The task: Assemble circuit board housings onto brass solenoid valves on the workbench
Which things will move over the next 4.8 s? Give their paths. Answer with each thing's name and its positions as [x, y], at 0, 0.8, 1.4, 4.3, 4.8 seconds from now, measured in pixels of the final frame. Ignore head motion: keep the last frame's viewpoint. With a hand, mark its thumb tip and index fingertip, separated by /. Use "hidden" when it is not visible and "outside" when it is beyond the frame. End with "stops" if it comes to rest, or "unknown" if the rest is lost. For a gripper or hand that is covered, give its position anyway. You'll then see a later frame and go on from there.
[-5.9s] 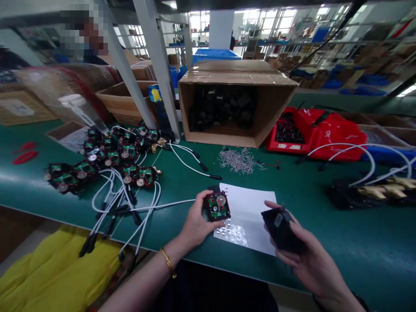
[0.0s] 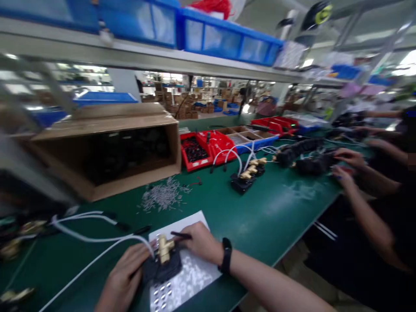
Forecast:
black circuit board housing with brass valve and white cable: [162, 261] [216, 190] stops
black tweezers: [182, 235] [179, 195] [190, 256] [158, 281] [186, 265]
black circuit board housing with brass valve and white cable: hidden outside outside [118, 309] outside
left hand: [141, 275]/[146, 263] [136, 209]/[134, 209] [120, 290]/[120, 285] outside/[117, 281] outside/[137, 284]
right hand: [178, 245]/[172, 245] [177, 204]/[179, 204] [179, 266]/[180, 263] [142, 292]/[142, 305] [169, 269]/[173, 266]

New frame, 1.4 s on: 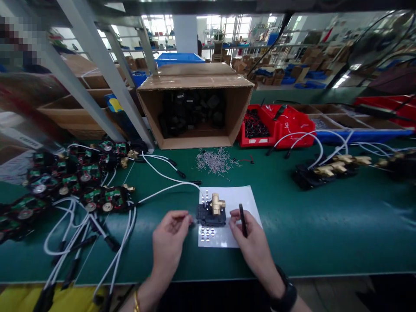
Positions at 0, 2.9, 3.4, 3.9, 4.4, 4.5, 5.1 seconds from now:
black tweezers: [243, 220] [218, 224] [239, 225] [239, 223] stops
black circuit board housing with brass valve and white cable: [93, 199] [191, 225] [193, 233] [192, 231] [190, 231] [190, 231] [193, 252]
left hand: [189, 214]/[187, 210] [204, 246]/[186, 207] [199, 247]/[200, 217] [198, 248]/[199, 214] [197, 248]/[191, 219] [197, 248]/[191, 219] [198, 281]/[203, 236]
right hand: [232, 222]/[232, 220] [208, 224]/[202, 231] [225, 220]/[225, 219] [225, 217]/[225, 219] [225, 217]/[224, 222] [225, 217]/[224, 222] [228, 216]/[226, 221]

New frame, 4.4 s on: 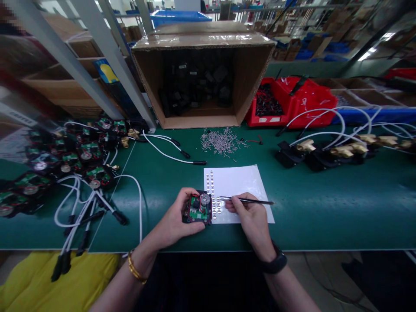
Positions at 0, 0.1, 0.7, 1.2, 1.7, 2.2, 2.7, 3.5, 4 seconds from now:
black tweezers: [246, 200] [246, 200] [249, 200] [266, 221] [248, 200] [245, 201] [247, 200] [246, 202] [227, 199]
black circuit board housing with brass valve and white cable: [198, 208] [197, 208] [202, 228] [206, 230] [200, 232] [198, 229] [198, 229] [187, 206] [192, 202]
left hand: [205, 224]/[198, 197] [205, 224]/[198, 197] [208, 254]/[210, 213] [181, 220]/[213, 207] [203, 253]/[209, 225] [201, 247]/[211, 216] [203, 248]/[210, 204] [199, 231]/[185, 192] [203, 218]/[187, 187]
right hand: [232, 196]/[231, 200] [232, 196]/[231, 201] [237, 194]/[233, 200] [247, 210]/[242, 207] [232, 194]/[231, 198] [231, 196]/[230, 201] [231, 195]/[231, 199] [234, 198]/[237, 197] [213, 197]/[215, 196]

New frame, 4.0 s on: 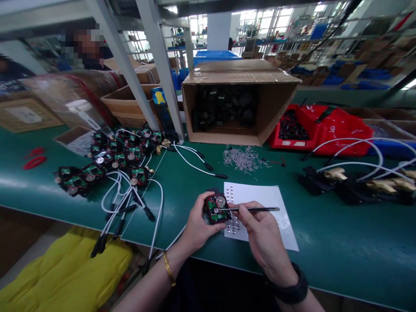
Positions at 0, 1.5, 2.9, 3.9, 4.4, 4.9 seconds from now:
black circuit board housing with brass valve and white cable: [217, 209] [217, 207] hidden hidden [216, 205] [226, 216]
black plastic cover: hidden hidden hidden [221, 131] [259, 214] [265, 211]

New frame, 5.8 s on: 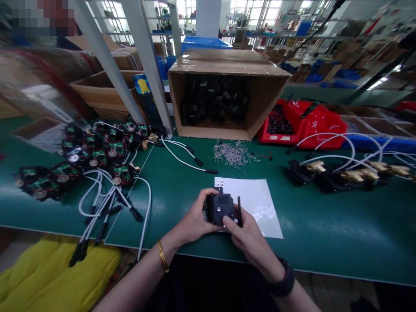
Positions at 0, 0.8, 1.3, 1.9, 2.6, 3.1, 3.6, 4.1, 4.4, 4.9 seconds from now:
black tweezers: hidden [260, 210] [245, 202] [253, 196] [263, 189] [262, 188] [266, 203] [271, 221] [255, 222] [257, 212]
black circuit board housing with brass valve and white cable: [220, 210] [233, 215] [230, 196] [233, 196] [234, 198] [236, 204] [236, 202] [236, 202] [237, 202] [241, 203]
black plastic cover: [224, 209] [242, 219] hidden hidden hidden hidden hidden hidden hidden hidden
left hand: [225, 228]/[216, 193] [198, 219]/[195, 197] [174, 147]/[179, 147] [218, 160]/[219, 162] [225, 188]/[230, 190] [222, 193]/[234, 194] [220, 163]/[222, 166] [217, 192]/[215, 190] [227, 213]/[228, 215] [228, 195]/[218, 192]

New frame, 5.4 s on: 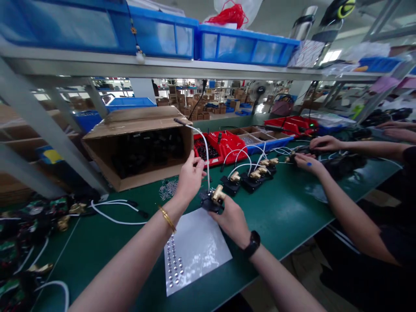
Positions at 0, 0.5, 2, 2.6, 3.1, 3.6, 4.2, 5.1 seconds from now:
black tweezers: hidden hidden hidden hidden [143, 248] [176, 260] [200, 253] [199, 253]
black circuit board housing with brass valve and white cable: [213, 200] [223, 189] [222, 188] [224, 187] stops
black circuit board housing with brass valve and white cable: [14, 291] [14, 291] [14, 291] [5, 302] [125, 273] [158, 264] [164, 310] [150, 280]
left hand: [202, 166]/[197, 155] [176, 212]/[169, 197] [121, 243]/[117, 229] [8, 299]/outside [102, 309]/[117, 261] [167, 276]/[144, 250] outside/[171, 279] [154, 309]/[141, 262]
right hand: [212, 214]/[215, 198] [222, 197]/[230, 182] [217, 193]/[230, 187] unknown

